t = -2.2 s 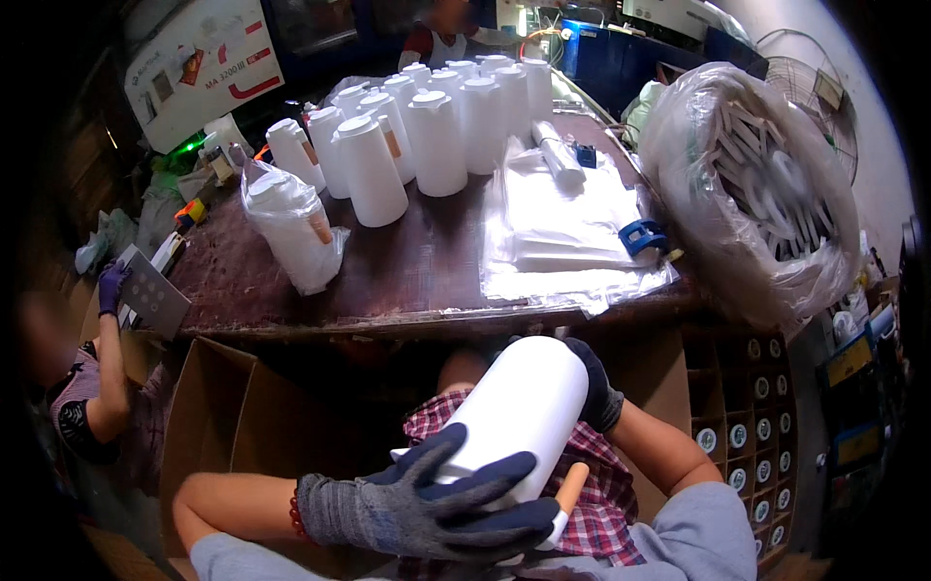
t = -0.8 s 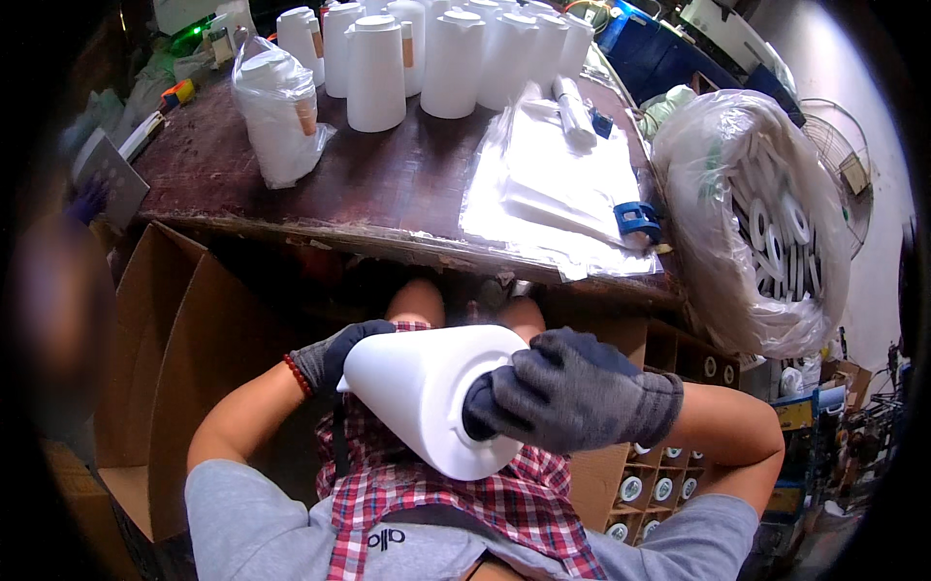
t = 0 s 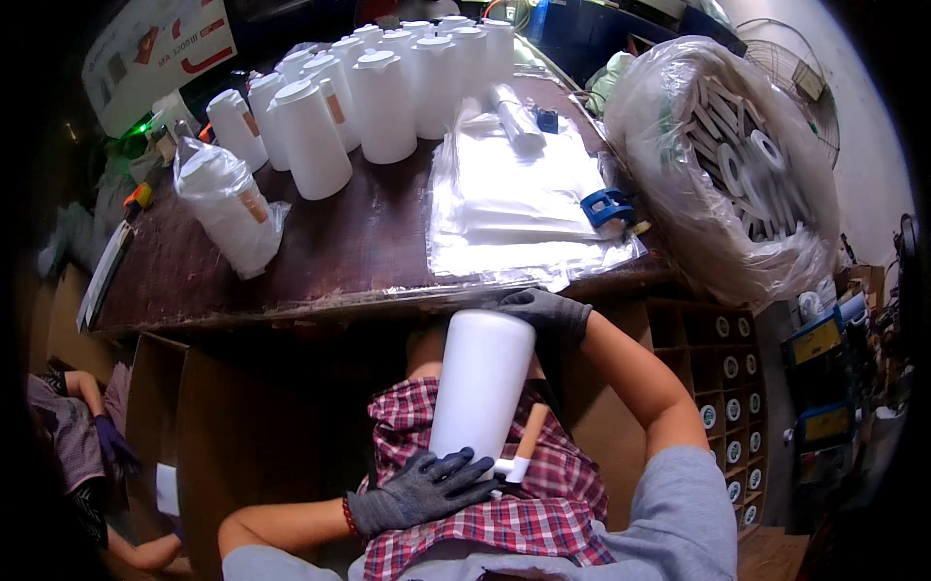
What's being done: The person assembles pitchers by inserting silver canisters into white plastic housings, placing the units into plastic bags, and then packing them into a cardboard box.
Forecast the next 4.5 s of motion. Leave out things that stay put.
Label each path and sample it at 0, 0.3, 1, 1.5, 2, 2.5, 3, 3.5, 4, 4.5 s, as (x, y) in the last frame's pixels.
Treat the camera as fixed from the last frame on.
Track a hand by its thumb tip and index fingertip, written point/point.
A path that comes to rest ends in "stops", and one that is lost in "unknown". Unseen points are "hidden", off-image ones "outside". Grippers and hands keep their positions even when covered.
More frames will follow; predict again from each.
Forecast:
white pitcher with wooden handle: (482, 392) (470, 392) (478, 395) (478, 395) (463, 375) (405, 249) (269, 197) (216, 203) stops
clear plastic bag: hidden (509, 204) (475, 258) (492, 366) (462, 367) (394, 234) (268, 192) (216, 203) stops
white pitcher with wooden handle: (310, 139) (310, 139) (310, 139) (310, 139) (310, 139) (310, 139) (310, 139) (310, 139) (310, 139) (290, 167)
silver glass canister: (707, 417) (707, 417) (707, 417) (707, 417) (707, 417) (707, 417) (707, 417) (707, 417) (707, 417) (678, 430)
left hand: (457, 506)/(494, 489) (472, 442)/(494, 400) (440, 295)/(431, 246) (422, 446)/(417, 433) (446, 502)/(459, 473) (266, 342)/(255, 311) (305, 373)/(281, 343) (340, 314)/(343, 308) (314, 106)/(306, 70) (295, 112)/(274, 98)
right hand: (496, 314)/(487, 312) (531, 208)/(536, 191) (527, 264)/(514, 263) (546, 414)/(540, 405) (523, 424)/(509, 405) (465, 238)/(468, 241) (270, 184)/(294, 193) (281, 236)/(279, 213) (656, 348)/(662, 332) (665, 450)/(674, 439)

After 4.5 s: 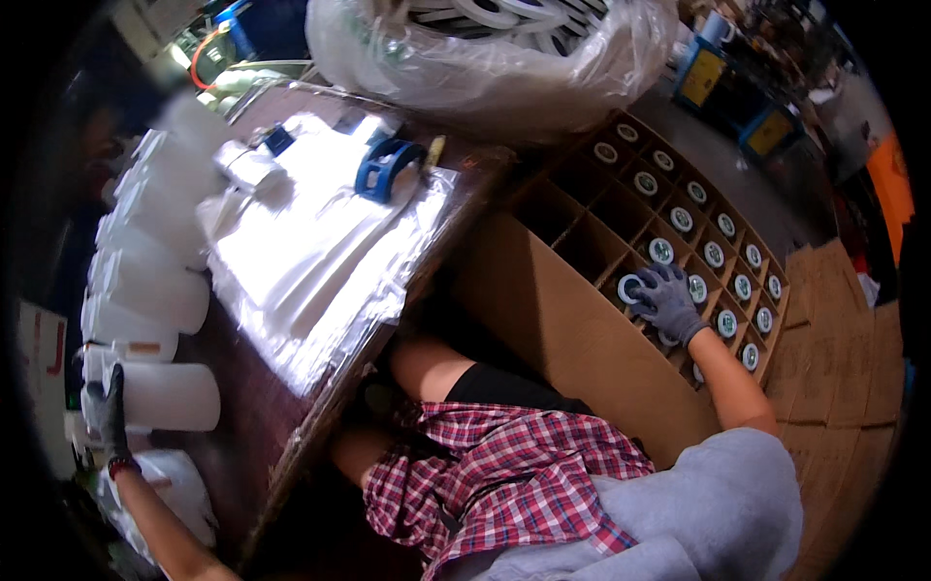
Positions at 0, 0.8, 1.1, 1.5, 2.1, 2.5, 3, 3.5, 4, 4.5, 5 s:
white pitcher with wooden handle: (157, 397) (343, 464) (374, 473) (380, 483) (376, 479) (377, 484) (371, 486) (340, 486) (298, 487) (324, 502) (228, 425)
silver glass canister: (633, 290) (558, 321) (436, 437) (399, 464) (411, 444) (395, 463) (373, 466) (388, 436) (405, 399) (413, 406) (445, 355)
left hand: (115, 371)/(97, 374) (302, 537)/(289, 515) (314, 541)/(316, 518) (324, 541)/(330, 519) (311, 524)/(322, 508) (321, 528)/(330, 508) (335, 520)/(335, 504) (279, 548)/(248, 515) (224, 563)/(181, 512) (277, 539)/(277, 514) (198, 497)/(174, 478)
right hand: (637, 310)/(638, 292) (577, 326)/(544, 306) (431, 443)/(408, 442) (387, 467)/(357, 457) (459, 451)/(408, 396) (416, 477)/(366, 452) (406, 485)/(359, 459) (394, 445)/(370, 408) (422, 374)/(390, 383) (451, 378)/(416, 366) (470, 356)/(450, 331)

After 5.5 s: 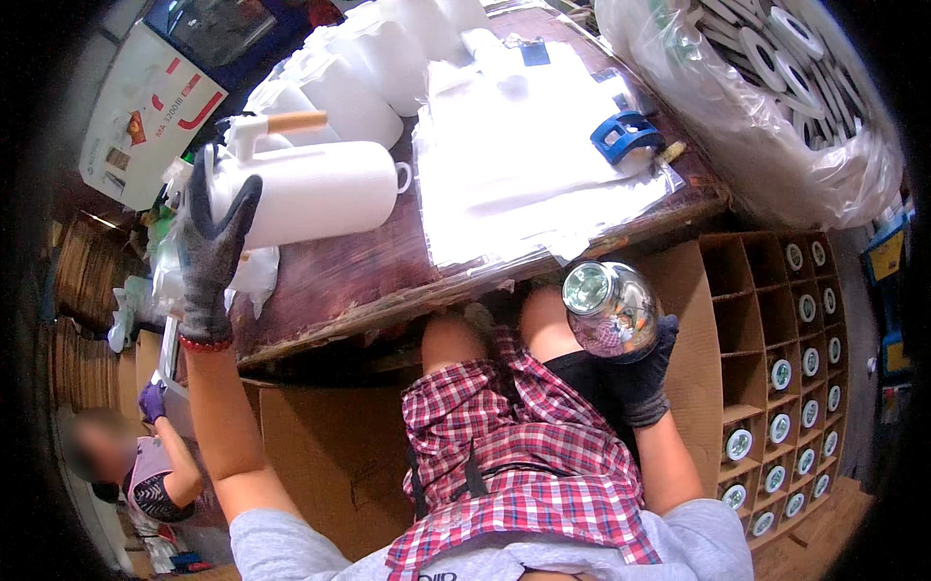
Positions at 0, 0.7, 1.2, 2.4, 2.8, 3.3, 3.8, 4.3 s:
white pitcher with wooden handle: (305, 193) (278, 250) (278, 250) (278, 250) (297, 248) (383, 354) (442, 367) (474, 363)
silver glass canister: (610, 309) (587, 307) (573, 298) (509, 331) (505, 330) (525, 336) hidden hidden
small translucent gasket ring: (402, 177) (402, 178) (454, 280) (452, 317) (456, 317) hidden hidden hidden
left hand: (256, 185)/(208, 150) (401, 209)/(393, 173) (423, 268)/(439, 236) (404, 335)/(315, 266) (264, 216)/(236, 190) (256, 365)/(266, 309) (341, 382)/(342, 324) (363, 376)/(395, 344)
right hand: (651, 325)/(621, 298) (640, 309)/(606, 288) (600, 312)/(591, 288) (574, 329)/(533, 312) (568, 319)/(519, 307) (556, 334)/(527, 319) (521, 360)/(506, 346) (548, 333)/(536, 322)

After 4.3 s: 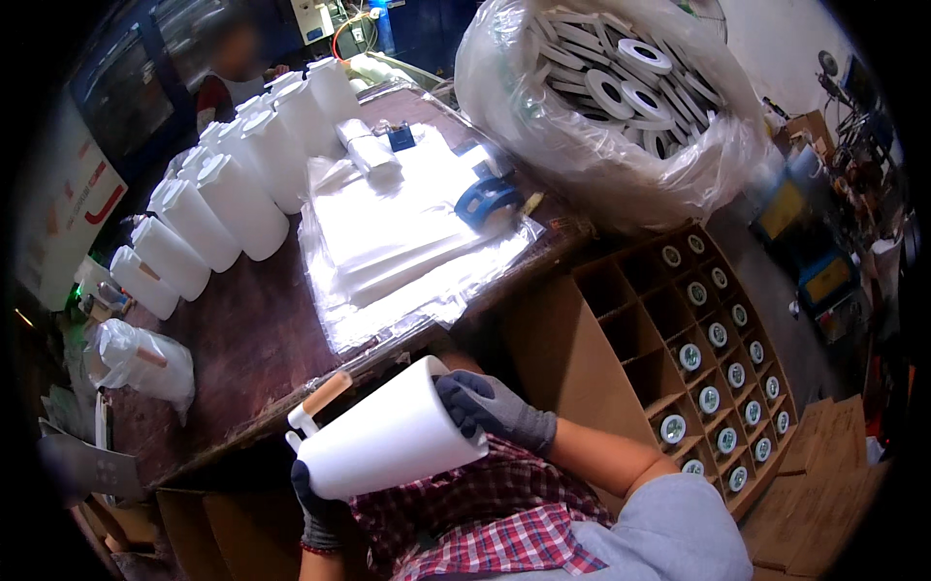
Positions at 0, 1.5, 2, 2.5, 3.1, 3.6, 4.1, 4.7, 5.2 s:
white pitcher with wooden handle: (390, 439) (361, 459) (411, 481) (355, 453) (358, 456) (341, 460) (369, 460) (391, 442) (402, 456)
white plastic base ring: hidden (388, 411) (457, 415) (415, 393) (405, 408) (402, 427) (435, 420) (385, 364) (378, 382)
left hand: (292, 467)/(313, 435) (317, 498)/(328, 474) (373, 510)/(366, 485) (307, 500)/(310, 466) (288, 494)/(308, 458) (261, 502)/(266, 463) (283, 499)/(288, 456) (436, 547)/(440, 532) (337, 384)/(334, 354)
right hand: (445, 391)/(432, 385) (401, 459)/(376, 412) (459, 509)/(421, 433) (416, 438)/(393, 392) (420, 463)/(398, 412) (412, 441)/(384, 422) (443, 439)/(427, 409) (411, 296)/(407, 291) (405, 240)/(408, 248)

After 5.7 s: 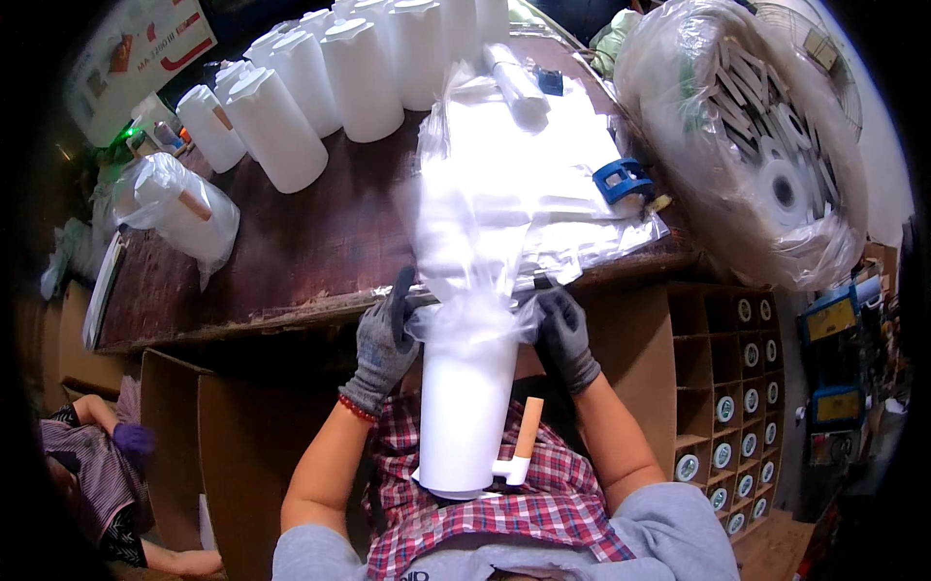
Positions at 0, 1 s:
white pitcher with wooden handle: (465, 407) (427, 387)
clear plastic bag: (468, 276) (422, 394)
left hand: (423, 321)/(413, 278) (414, 501)/(402, 471)
right hand: (539, 300)/(530, 304) (483, 447)/(464, 407)

